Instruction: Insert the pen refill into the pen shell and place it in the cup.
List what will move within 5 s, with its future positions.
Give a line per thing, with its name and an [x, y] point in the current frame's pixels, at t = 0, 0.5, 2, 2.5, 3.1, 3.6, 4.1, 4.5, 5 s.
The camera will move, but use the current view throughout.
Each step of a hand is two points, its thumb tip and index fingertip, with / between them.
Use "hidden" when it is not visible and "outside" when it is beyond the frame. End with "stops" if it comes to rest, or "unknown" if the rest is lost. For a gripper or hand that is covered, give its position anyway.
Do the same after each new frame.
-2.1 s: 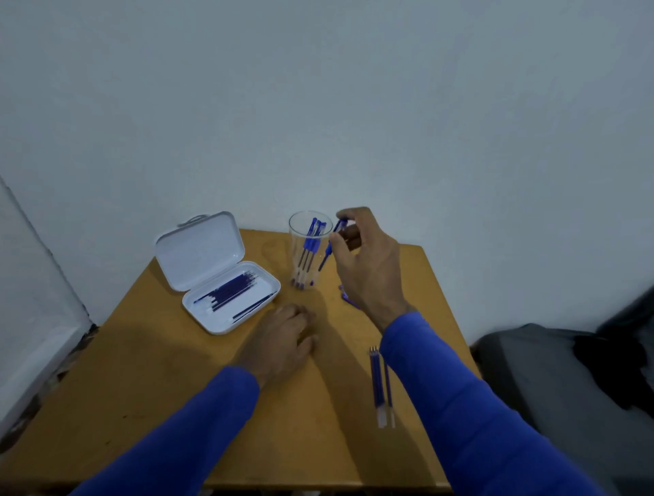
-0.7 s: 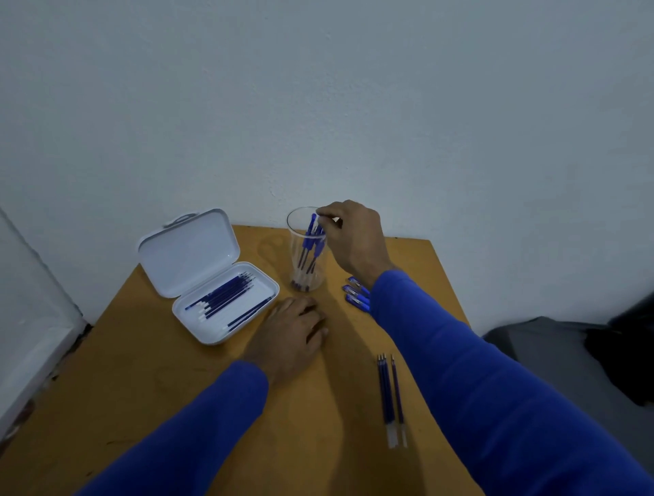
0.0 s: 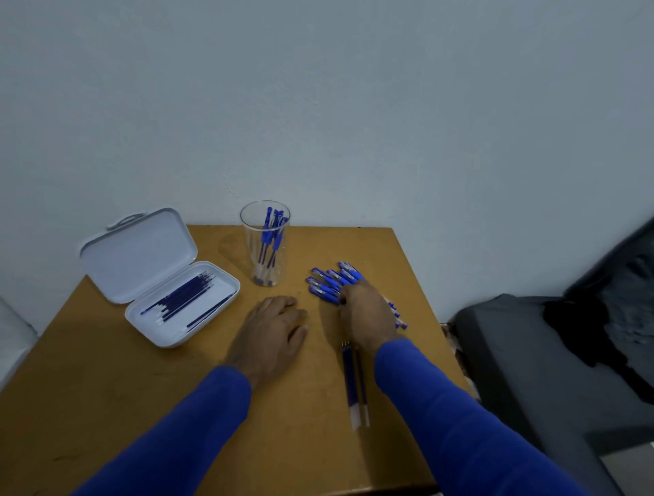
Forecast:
blue gel pen: [332, 299] [332, 300] [235, 400] [238, 400] [236, 401] [234, 399] [233, 401] [234, 401] [236, 406]
clear pen cap with blue clip: [315, 289] [315, 289] [268, 366] [267, 371] [267, 376] [274, 365] [284, 363] [255, 377] [255, 377]
left hand: [306, 322]/[306, 308] [306, 322]/[306, 305] [239, 397]/[248, 379] [246, 398]/[251, 396] [245, 400]/[250, 396] [245, 394]/[251, 388] [244, 397]/[247, 385] [244, 397]/[247, 384] [247, 403]/[250, 385]
right hand: [348, 305]/[341, 301] [342, 310]/[343, 303] [254, 374]/[259, 364] [258, 376]/[256, 373] [261, 378]/[260, 375] [273, 360]/[267, 362] [274, 363]/[276, 360] [272, 356]/[272, 379] [269, 383]/[263, 379]

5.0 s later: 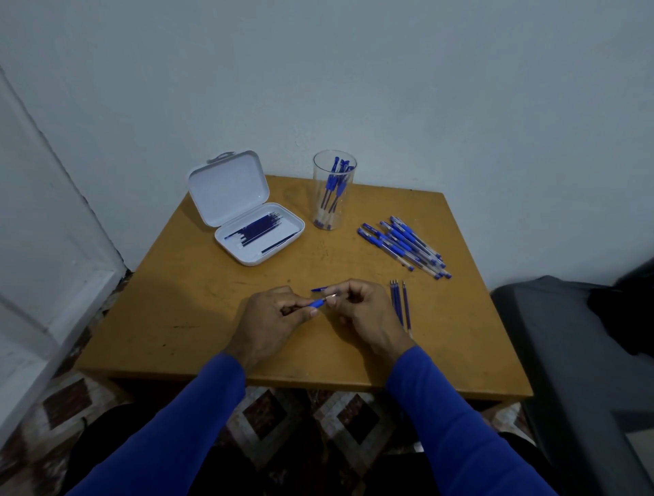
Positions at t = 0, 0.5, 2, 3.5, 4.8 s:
blue ink refill: hidden hidden [324, 296] [358, 273] [408, 294]
left hand: [314, 310]/[316, 298] [314, 310]/[315, 297] [313, 309]/[314, 297] [312, 305]/[313, 295] [318, 297]/[318, 287]
right hand: [332, 297]/[327, 294] [333, 302]/[328, 283] [336, 296]/[333, 287] [352, 276]/[349, 265] [388, 294]/[408, 289]

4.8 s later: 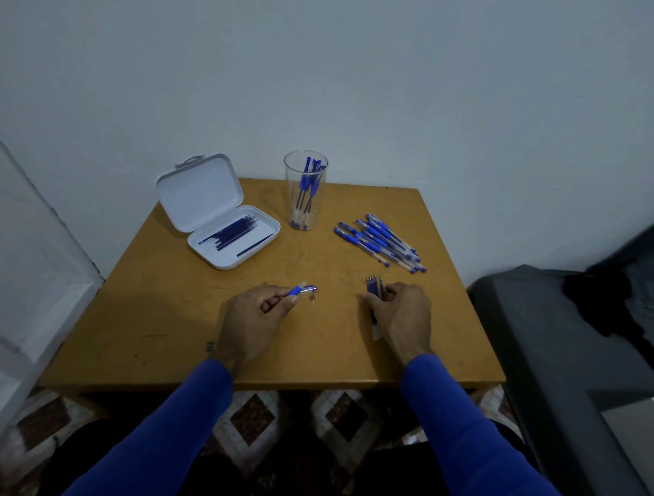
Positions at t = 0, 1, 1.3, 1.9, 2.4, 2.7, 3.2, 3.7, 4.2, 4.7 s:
blue gel pen: [285, 296] [273, 287] [226, 279] [183, 268] [186, 271] [185, 269] [201, 278] [245, 291] [273, 301] [280, 303]
blue ink refill: [253, 245] [253, 245] [253, 245] [246, 246] [240, 247] [237, 247] [246, 257] [303, 249] [330, 264] [325, 272]
left hand: [293, 297]/[294, 288] [283, 289]/[286, 280] [234, 282]/[236, 275] [191, 267]/[192, 262] [193, 268]/[193, 263] [194, 267]/[194, 264] [212, 277]/[212, 271] [253, 293]/[254, 286] [282, 304]/[283, 295] [290, 307]/[291, 297]
right hand: [364, 291]/[384, 285] [328, 276]/[342, 267] [270, 260]/[275, 254] [245, 243]/[239, 245] [240, 247]/[235, 245] [238, 239]/[231, 238] [245, 265]/[236, 261] [284, 255]/[274, 262] [315, 269]/[305, 275] [305, 284]/[299, 287]

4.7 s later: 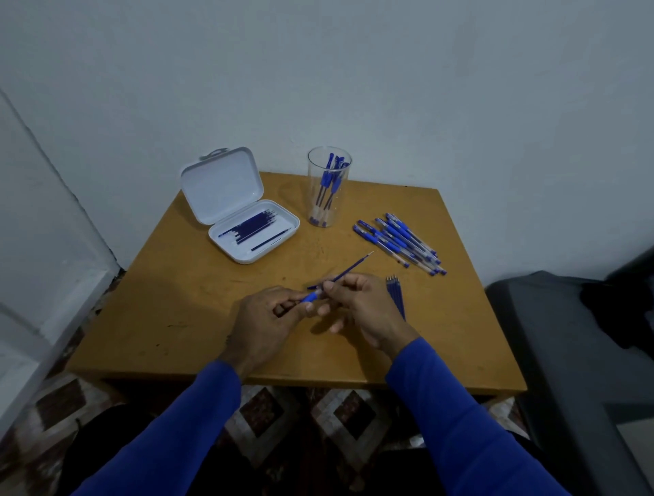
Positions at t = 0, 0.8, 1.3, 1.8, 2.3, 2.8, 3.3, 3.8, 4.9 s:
clear pen cap with blue clip: [314, 287] [314, 287] [314, 287] [314, 287] [314, 287] [314, 287] [320, 286] [326, 285] [331, 275]
blue ink refill: [346, 271] [327, 284] hidden hidden hidden hidden hidden hidden hidden
right hand: [327, 282]/[320, 285] [331, 291]/[329, 284] [341, 281]/[338, 278] [326, 282]/[329, 289] [325, 284]/[322, 283] [323, 288]/[322, 289] [321, 276]/[321, 286] [324, 288]/[324, 277] [336, 275]/[330, 259]

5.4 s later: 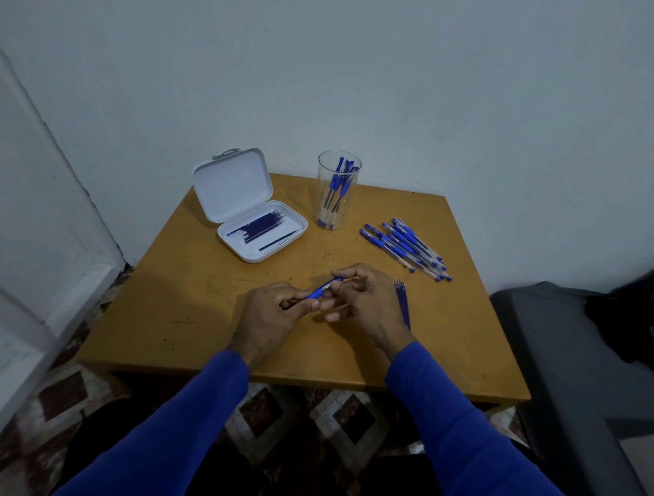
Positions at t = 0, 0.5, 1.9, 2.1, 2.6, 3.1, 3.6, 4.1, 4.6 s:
blue gel pen: [308, 297] [308, 295] [337, 177] [334, 184] [338, 191] [338, 191] [338, 191] hidden hidden
clear pen cap with blue clip: [333, 282] [331, 280] [341, 150] [343, 156] hidden hidden hidden hidden hidden
blue gel pen: [386, 251] [386, 251] [386, 251] [386, 251] [386, 251] [386, 251] [380, 245] [347, 266] [320, 293]
clear pen cap with blue clip: [366, 234] [366, 234] [366, 234] [366, 234] [366, 234] [366, 234] [369, 233] [361, 234] [341, 268]
left hand: [317, 302]/[317, 291] [316, 300]/[317, 291] [340, 257]/[337, 242] [340, 257]/[337, 242] [341, 258]/[337, 243] [340, 256]/[338, 241] [340, 256]/[338, 240] [329, 264]/[334, 259] [316, 304]/[321, 286]
right hand: [337, 283]/[332, 275] [330, 282]/[328, 274] [343, 145]/[338, 141] [343, 158]/[339, 155] [375, 158]/[369, 162] [387, 250]/[386, 251] [383, 250]/[385, 248] [348, 265]/[350, 266] [323, 293]/[319, 297]

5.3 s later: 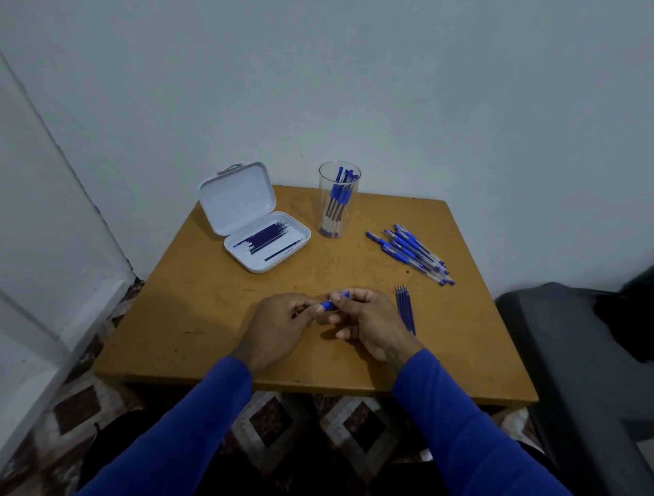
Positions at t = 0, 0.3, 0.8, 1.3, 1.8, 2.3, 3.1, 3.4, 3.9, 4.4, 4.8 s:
right hand: [332, 296]/[326, 299] [333, 300]/[328, 299] [337, 303]/[328, 304] [336, 303]/[328, 306] [337, 303]/[327, 305] [336, 302]/[330, 300] [344, 298]/[335, 301] [347, 295]/[339, 297] [343, 291]/[347, 291] [355, 283]/[347, 287] [335, 288]/[336, 302]

